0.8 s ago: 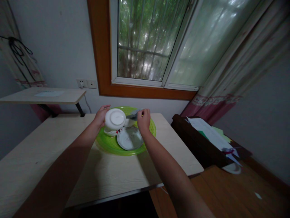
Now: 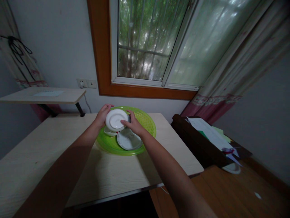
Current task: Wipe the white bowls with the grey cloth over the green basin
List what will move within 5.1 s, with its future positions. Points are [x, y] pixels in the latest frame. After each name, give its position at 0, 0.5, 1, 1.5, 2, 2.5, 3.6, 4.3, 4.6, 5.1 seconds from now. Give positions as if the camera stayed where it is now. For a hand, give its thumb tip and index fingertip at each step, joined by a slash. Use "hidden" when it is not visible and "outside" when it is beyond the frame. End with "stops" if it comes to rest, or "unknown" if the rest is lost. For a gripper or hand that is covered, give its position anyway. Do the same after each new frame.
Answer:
white bowl with pink flower pattern: [117, 120] [125, 114] [125, 113] [124, 111] [120, 109] [118, 110] [118, 109] [122, 109] [121, 112] [124, 111]
grey cloth: [129, 115] [136, 113] [136, 112] [133, 110] [128, 111] [125, 107] [124, 111] [129, 118] [125, 116] [130, 121]
left hand: [112, 105]/[112, 107] [121, 115]/[119, 107] [123, 119]/[118, 108] [123, 118]/[116, 108] [121, 114]/[114, 106] [120, 115]/[115, 107] [122, 116]/[116, 107] [121, 115]/[115, 104] [123, 119]/[120, 107] [123, 118]/[118, 107]
right hand: [121, 121]/[126, 110] [128, 115]/[134, 108] [127, 116]/[133, 106] [127, 114]/[132, 105] [130, 115]/[126, 108] [125, 119]/[119, 111] [128, 116]/[124, 107] [134, 112]/[131, 107] [127, 117]/[124, 108] [131, 112]/[132, 104]

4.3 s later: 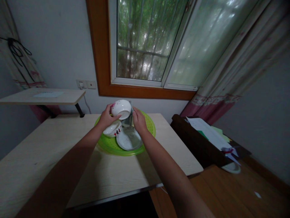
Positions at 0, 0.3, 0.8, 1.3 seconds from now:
grey cloth: [129, 118] [124, 117] [129, 121] [134, 115]
right hand: [133, 112]/[130, 107] [126, 118]/[123, 109] [130, 113]/[131, 104] [126, 115]/[131, 107]

